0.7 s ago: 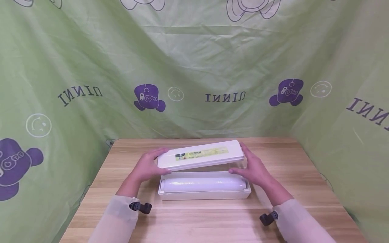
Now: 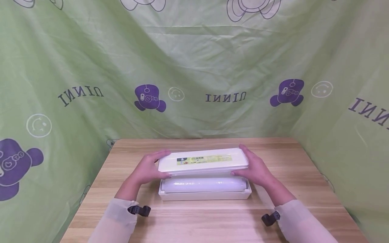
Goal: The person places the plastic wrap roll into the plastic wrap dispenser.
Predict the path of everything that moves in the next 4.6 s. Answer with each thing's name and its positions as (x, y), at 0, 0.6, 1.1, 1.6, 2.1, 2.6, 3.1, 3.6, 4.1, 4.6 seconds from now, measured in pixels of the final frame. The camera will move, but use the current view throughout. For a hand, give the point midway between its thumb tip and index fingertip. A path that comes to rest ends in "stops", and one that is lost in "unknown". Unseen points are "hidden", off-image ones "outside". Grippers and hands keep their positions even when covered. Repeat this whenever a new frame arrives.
white dispenser lid with yellow label: (204, 160) (205, 162) (205, 165) (205, 168) (205, 172) (206, 175) (206, 178) stops
left hand: (171, 165) (171, 167) (171, 169) (171, 172) (170, 175) (171, 179) (171, 182) (171, 182) (171, 185) (170, 188)
right hand: (237, 159) (239, 162) (240, 165) (242, 169) (242, 172) (243, 176) (243, 178) (243, 179) (241, 182) (238, 185)

